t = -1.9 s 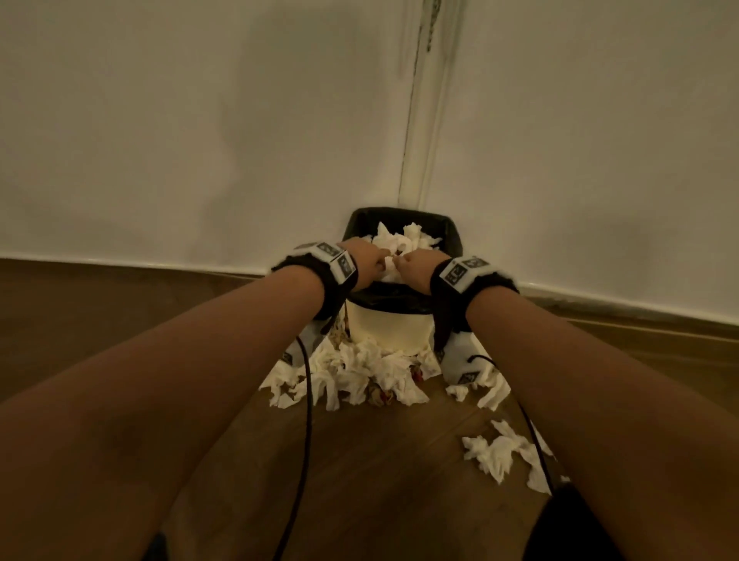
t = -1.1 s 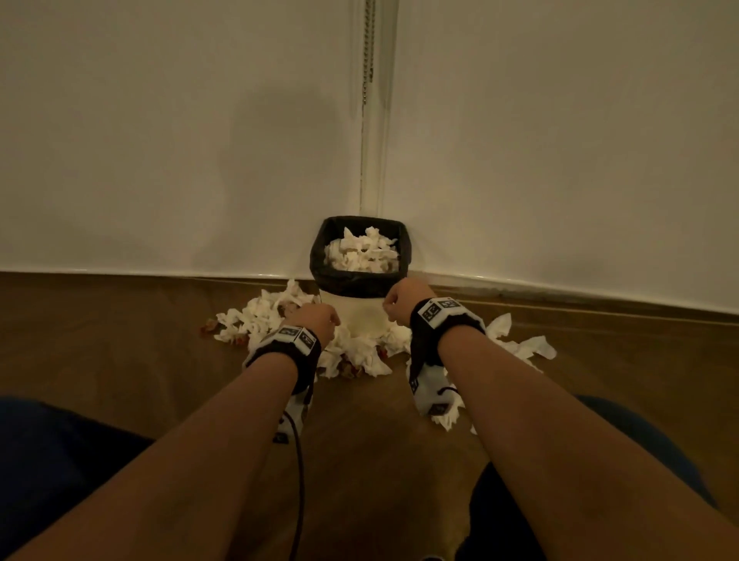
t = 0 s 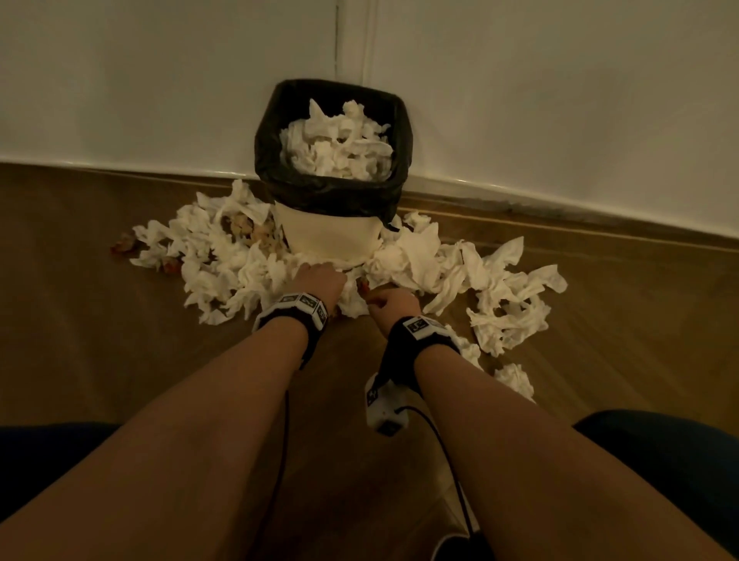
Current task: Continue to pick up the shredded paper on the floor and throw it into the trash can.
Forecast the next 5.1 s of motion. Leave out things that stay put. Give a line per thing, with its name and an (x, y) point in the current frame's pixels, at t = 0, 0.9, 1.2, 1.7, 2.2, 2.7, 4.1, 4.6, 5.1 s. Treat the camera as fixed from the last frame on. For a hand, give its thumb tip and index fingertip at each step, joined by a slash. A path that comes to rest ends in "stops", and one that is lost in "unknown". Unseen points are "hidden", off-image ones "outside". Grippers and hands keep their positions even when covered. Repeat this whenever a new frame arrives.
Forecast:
bunch of white shredded paper: (348, 295) (288, 287) (277, 288) (288, 283) (304, 144) outside (337, 152) (332, 144) (331, 160)
brown crumpled paper ball: hidden hidden hidden (326, 293) (394, 186) (527, 100) (367, 147) hidden hidden
small reddish-brown paper ball: hidden (308, 313) (301, 313) (337, 344) (375, 376) stops
left hand: (331, 292)/(339, 279) (284, 293)/(280, 288) (245, 306)/(273, 286) (253, 284)/(252, 269) (248, 138)/(269, 128) outside (311, 154)/(317, 143) (329, 148)/(325, 130) (392, 282)/(398, 281)
right hand: (371, 305)/(366, 304) (302, 326)/(315, 312) (295, 327)/(304, 296) (317, 301)/(323, 284) (379, 159)/(384, 146) (535, 62)/(454, 35) (374, 139)/(372, 138) (332, 163)/(338, 141) (442, 211)/(427, 205)

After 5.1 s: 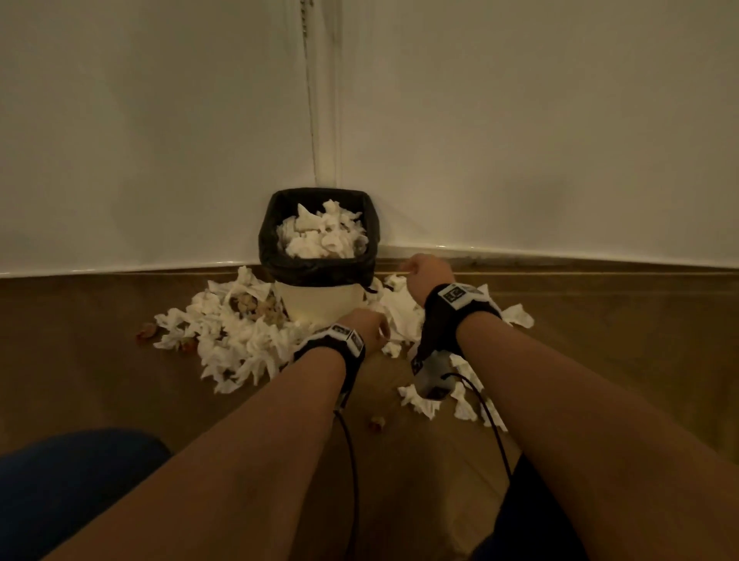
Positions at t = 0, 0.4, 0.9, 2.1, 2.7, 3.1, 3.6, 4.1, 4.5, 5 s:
small reddish-brown paper ball: (376, 423) (376, 423) (388, 422) (354, 286) (297, 184) (297, 217) hidden hidden hidden hidden
crumpled white paper piece: (419, 400) (419, 400) (417, 388) (417, 283) (372, 195) (332, 217) (314, 242) (302, 240) (296, 245) (315, 243)
left hand: (380, 334)/(386, 333) (390, 414)/(393, 402) (386, 428)/(386, 426) (366, 297)/(377, 287) (310, 189)/(319, 184) (307, 223)/(310, 222) (299, 240)/(301, 235) (300, 259)/(299, 261) (271, 246)/(279, 232) (207, 340)/(221, 334)
right hand: (411, 273)/(399, 269) (425, 357)/(418, 351) (402, 386)/(413, 374) (413, 275)/(403, 261) (362, 204)/(367, 199) (358, 213)/(346, 214) (331, 239)/(332, 238) (307, 249)/(312, 255) (295, 256)/(300, 234) (243, 289)/(246, 293)

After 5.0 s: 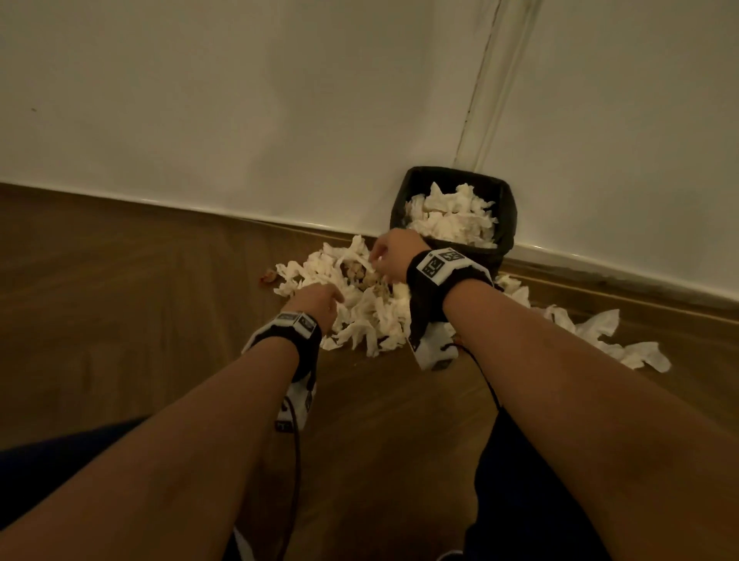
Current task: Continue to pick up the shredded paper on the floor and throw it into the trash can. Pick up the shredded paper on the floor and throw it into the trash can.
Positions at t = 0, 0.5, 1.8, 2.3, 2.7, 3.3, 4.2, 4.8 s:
bunch of white shredded paper: (353, 323) (353, 323) (340, 324) (346, 330) (349, 333) (359, 315) (452, 157) (454, 223)
left hand: (329, 299)/(340, 297) (309, 350)/(316, 328) (322, 342)/(330, 310) (320, 344)/(321, 327) (325, 338)/(323, 326) (334, 319)/(325, 302) (421, 153)/(418, 137) (428, 227)/(430, 219)
right hand: (376, 258)/(375, 262) (361, 344)/(344, 327) (357, 362)/(360, 361) (356, 358)/(359, 355) (359, 359)/(358, 355) (378, 328)/(379, 313) (503, 167)/(512, 152) (488, 221)/(482, 217)

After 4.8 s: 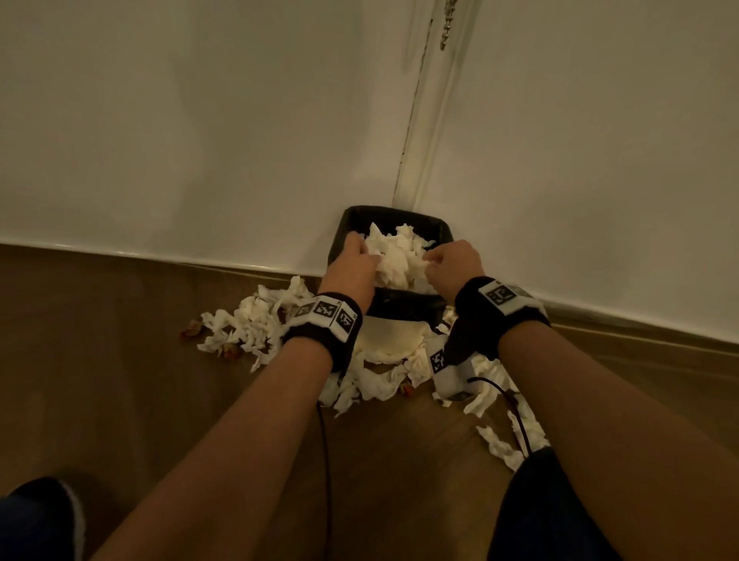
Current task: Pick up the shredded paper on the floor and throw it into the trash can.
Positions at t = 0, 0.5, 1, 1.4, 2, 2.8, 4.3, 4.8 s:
bunch of white shredded paper: (396, 265) (391, 265) (370, 267) (391, 270) (391, 270) (391, 270) hidden hidden
bunch of white shredded paper: (344, 391) (344, 391) (344, 391) (344, 391) (320, 383) (332, 387) (387, 233) (399, 254)
left hand: (369, 272)/(371, 262) (391, 281)/(384, 285) (349, 281)/(359, 256) (282, 378)/(287, 374) (296, 451)/(292, 436) (337, 407)/(331, 382) (366, 217)/(359, 202) (386, 268)/(395, 268)
right hand: (430, 265)/(424, 260) (403, 307)/(401, 292) (381, 260)/(380, 243) (306, 320)/(301, 314) (339, 385)/(334, 384) (341, 397)/(343, 399) (432, 235)/(431, 228) (410, 269)/(410, 262)

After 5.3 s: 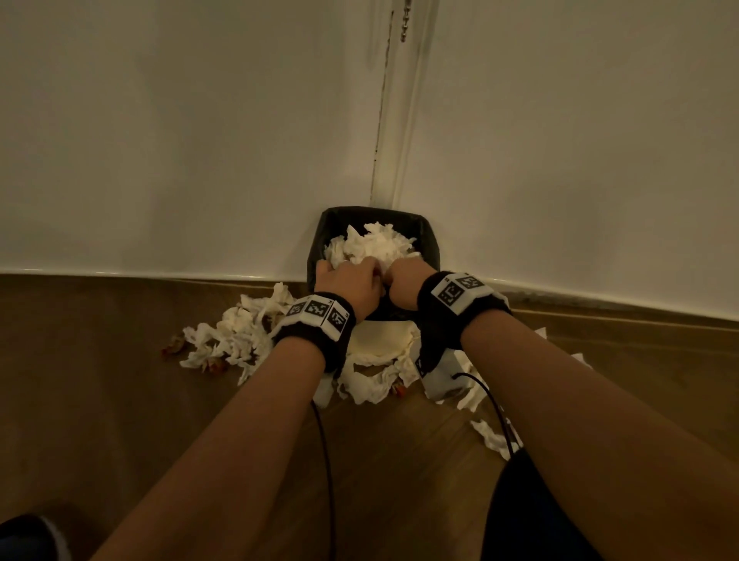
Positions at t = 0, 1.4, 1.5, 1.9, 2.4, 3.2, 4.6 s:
bunch of white paper strips: (369, 385) (369, 385) (369, 385) (369, 385) (341, 374) (340, 381) (372, 214)
left hand: (378, 272)/(375, 272) (291, 320)/(294, 310) (300, 341)/(302, 334) (346, 390)/(348, 364) (304, 387)/(301, 360) (303, 389)/(302, 388) (343, 236)/(343, 233)
right hand: (389, 281)/(388, 281) (330, 248)/(350, 275) (320, 279)/(345, 299) (378, 374)/(383, 376) (373, 403)/(371, 388) (364, 384)/(367, 385) (401, 209)/(391, 205)

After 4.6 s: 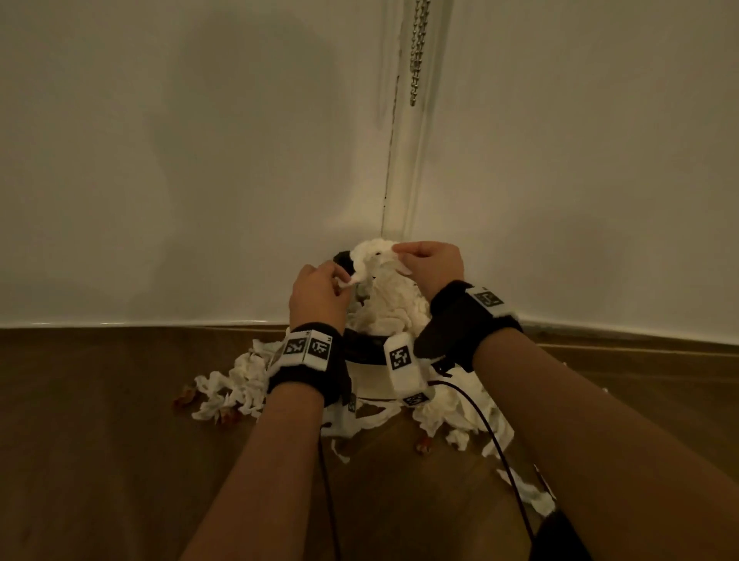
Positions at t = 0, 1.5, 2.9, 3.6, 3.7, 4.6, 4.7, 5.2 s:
bunch of white paper strips: (375, 261) (363, 286) (370, 280) stops
twisted white paper strip: (369, 421) (369, 421) (322, 447) (291, 455) (292, 456) (283, 438) (274, 434) (279, 372)
tan crumpled paper ball: (321, 413) (321, 413) (321, 413) (319, 433) (321, 433) (338, 434) (337, 422) (381, 344)
left hand: (347, 282)/(347, 279) (313, 354)/(313, 343) (307, 450)/(308, 422) (289, 449)/(284, 444) (281, 452)/(279, 448) (267, 447)/(270, 439) (265, 431)/(266, 436) (291, 348)/(295, 332)
right hand: (404, 254)/(394, 249) (373, 300)/(365, 299) (360, 410)/(353, 403) (333, 438)/(326, 426) (335, 437)/(329, 432) (342, 429)/(345, 426) (336, 421)/(340, 405) (355, 333)/(357, 301)

